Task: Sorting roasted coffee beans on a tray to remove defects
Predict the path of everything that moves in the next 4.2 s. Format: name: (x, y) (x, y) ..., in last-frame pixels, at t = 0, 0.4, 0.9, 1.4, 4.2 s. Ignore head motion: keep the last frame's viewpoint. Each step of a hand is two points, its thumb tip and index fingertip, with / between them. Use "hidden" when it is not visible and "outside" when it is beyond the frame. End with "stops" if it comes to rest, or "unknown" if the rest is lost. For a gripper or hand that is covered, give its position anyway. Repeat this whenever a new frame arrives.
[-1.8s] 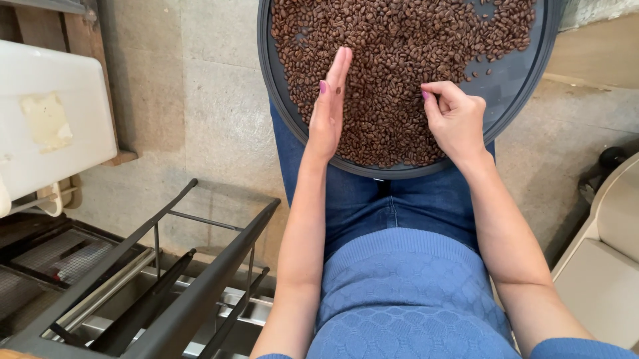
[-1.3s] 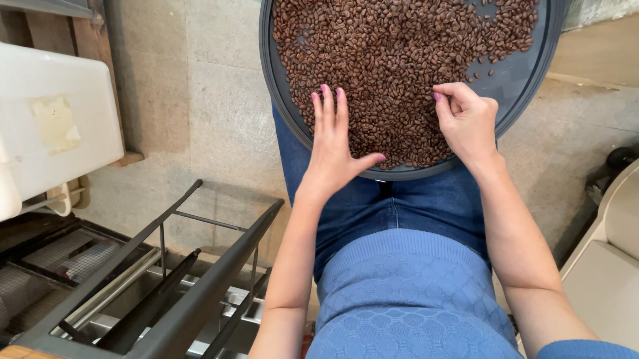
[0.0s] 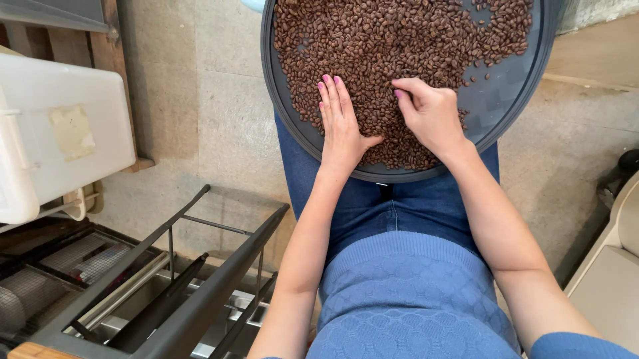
left hand: (380, 140)/(338, 78) (380, 140)/(339, 78) (380, 139)/(339, 78) (379, 137)/(339, 77) (346, 58)/(308, 23)
right hand: (403, 93)/(393, 87) (391, 89)/(389, 81) (413, 77)/(398, 81) (408, 86)/(401, 81) outside

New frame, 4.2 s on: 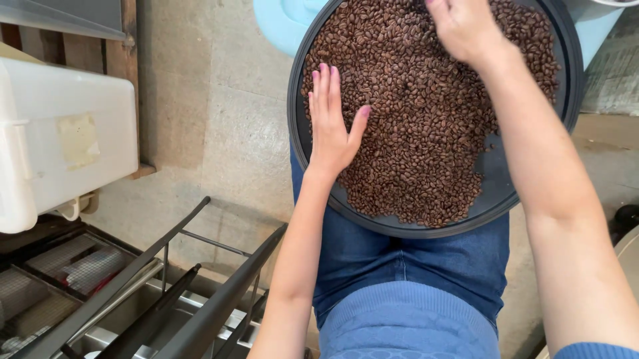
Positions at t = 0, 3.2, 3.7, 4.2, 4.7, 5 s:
left hand: (368, 107)/(334, 71) (347, 98)/(369, 81) stops

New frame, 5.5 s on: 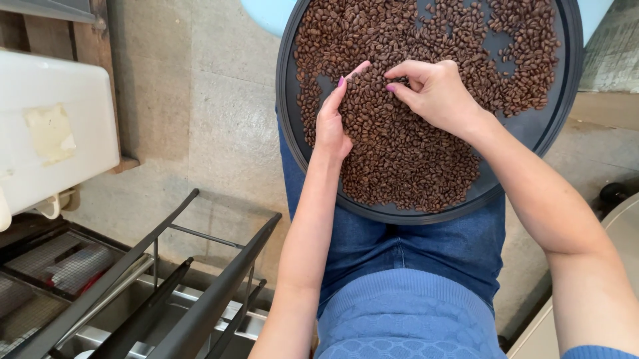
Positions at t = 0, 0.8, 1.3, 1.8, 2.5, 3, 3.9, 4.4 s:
handful of roasted coffee beans: (360, 103) (363, 103) (363, 103) (364, 103) (365, 87) (360, 93) stops
right hand: (395, 87)/(390, 79) (422, 92)/(408, 103) (391, 111)/(383, 105) (390, 119)/(384, 108) (354, 116)/(349, 107) (362, 110)/(360, 106) (366, 120)/(359, 109) (366, 120)/(363, 111)

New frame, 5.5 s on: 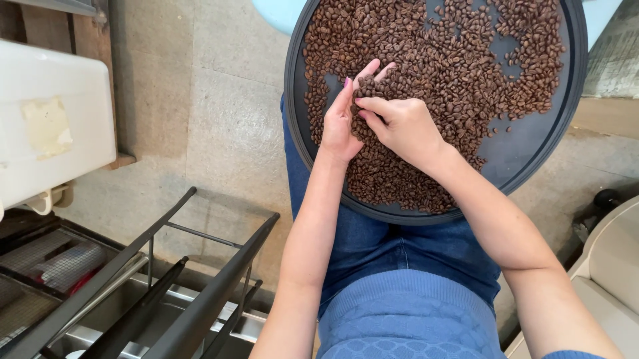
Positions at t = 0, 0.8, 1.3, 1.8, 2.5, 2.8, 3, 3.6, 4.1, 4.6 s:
handful of roasted coffee beans: (369, 92) (371, 105) stops
right hand: (368, 114)/(360, 103) (430, 113)/(417, 119) (381, 132)/(375, 121) (384, 129)/(380, 124) (417, 124)/(400, 124) (383, 143)/(376, 131) (380, 141)/(377, 129) (389, 132)/(393, 133) (426, 100)/(411, 82) (382, 140)/(370, 119)

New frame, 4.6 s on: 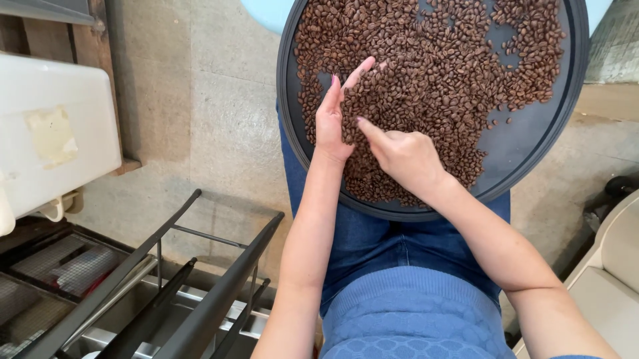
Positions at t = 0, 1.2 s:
right hand: (377, 139)/(364, 118) (397, 105)/(396, 90)

